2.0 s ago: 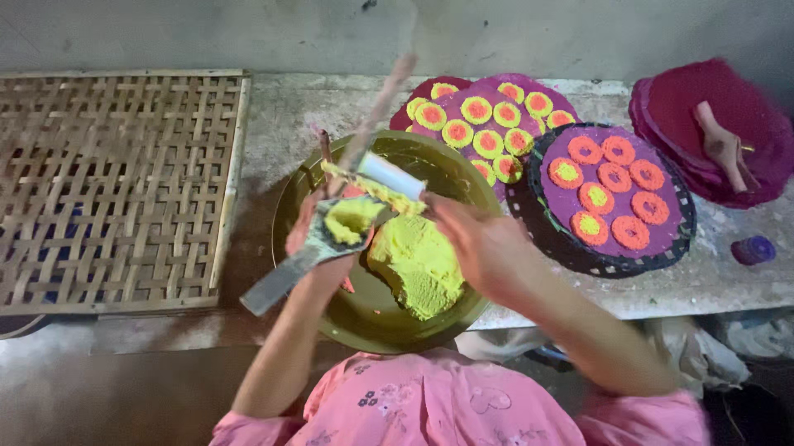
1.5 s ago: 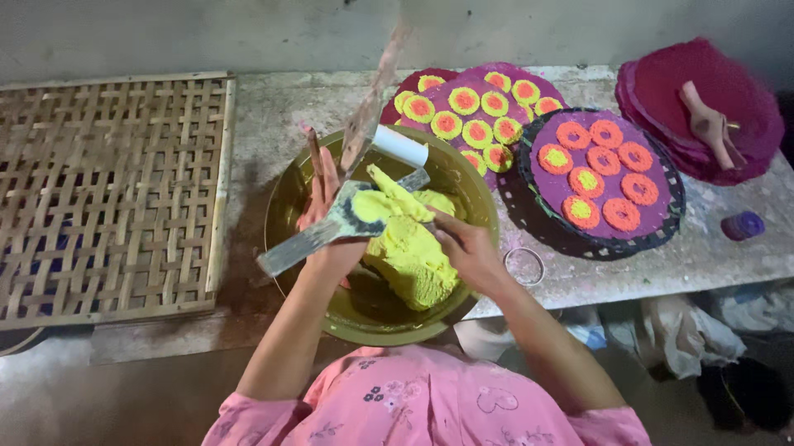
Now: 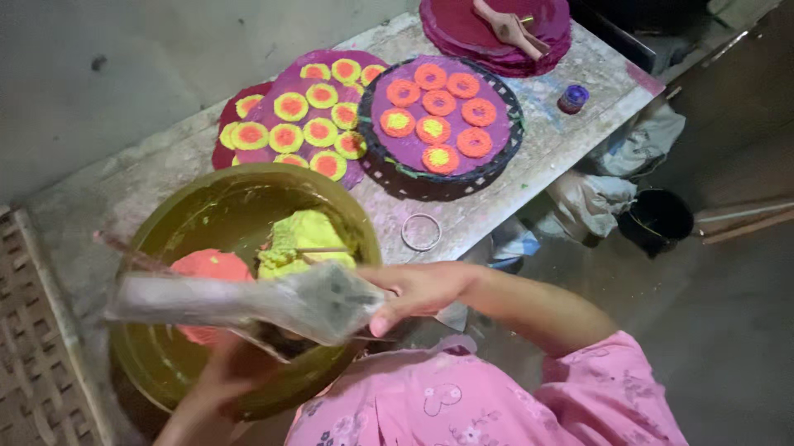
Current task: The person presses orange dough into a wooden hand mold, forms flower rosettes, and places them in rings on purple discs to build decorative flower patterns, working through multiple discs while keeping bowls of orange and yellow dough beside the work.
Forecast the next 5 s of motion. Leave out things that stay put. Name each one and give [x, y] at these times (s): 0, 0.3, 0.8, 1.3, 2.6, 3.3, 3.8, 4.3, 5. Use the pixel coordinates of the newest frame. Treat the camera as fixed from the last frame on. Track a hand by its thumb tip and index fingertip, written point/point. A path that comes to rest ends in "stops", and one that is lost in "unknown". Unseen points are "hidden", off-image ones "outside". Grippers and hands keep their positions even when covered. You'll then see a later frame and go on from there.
wooden hand press mold with brass nozzle: [320, 305] [439, 217] [632, 106] [593, 108] [447, 94] [495, 86] [489, 80] [479, 45] [500, 54]
black round basket tray with purple disc of rosettes: [439, 126] [439, 126] [427, 116] [437, 124] [447, 106] stops
left hand: [318, 325]/[325, 291] [367, 271]/[342, 234] [397, 164]/[363, 157] [366, 113]/[354, 104] [351, 89]/[368, 81] [403, 81]/[414, 71] [402, 68]/[416, 60] [394, 27]/[404, 22] [415, 42]/[425, 36]
right hand: [370, 338]/[314, 295] [499, 276]/[448, 243] [621, 172]/[593, 140] [580, 168]/[563, 139] [473, 104]/[486, 140] [520, 97]/[529, 133] [506, 93]/[507, 130] [494, 64]/[501, 98] [521, 70]/[511, 109]

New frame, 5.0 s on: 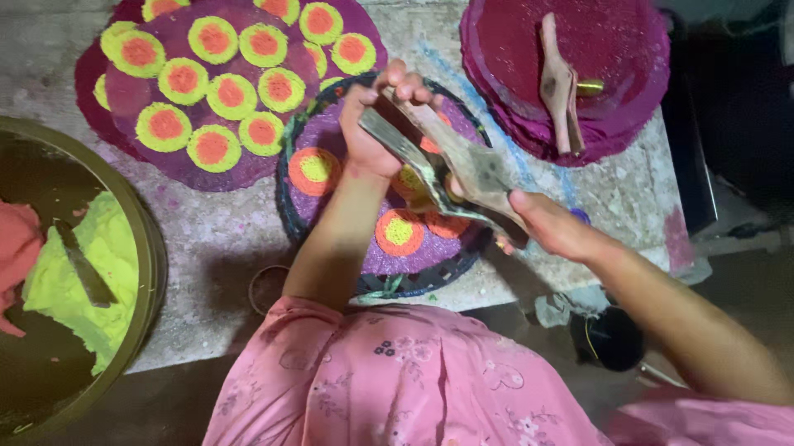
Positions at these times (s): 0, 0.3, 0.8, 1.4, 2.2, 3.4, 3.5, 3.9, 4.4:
wooden hand press mold with brass nozzle: [476, 173] [492, 192] [499, 171] [492, 143] [457, 93] [612, 216] [601, 218] [615, 228] [615, 228]
left hand: [374, 83]/[393, 82] [399, 96]/[416, 106] [378, 63]/[428, 55] [402, 50]/[425, 67] outside/[383, 12] [293, 214]/[281, 205] [296, 210]/[280, 202] [296, 195]/[282, 189] [239, 168]/[295, 150]
right hand: [513, 192]/[483, 219] [518, 211]/[520, 241] [527, 183]/[509, 214] [518, 154]/[516, 182] [470, 103]/[475, 119] [587, 237]/[623, 251] [581, 237]/[621, 245] [546, 179]/[556, 163] [524, 166]/[462, 161]

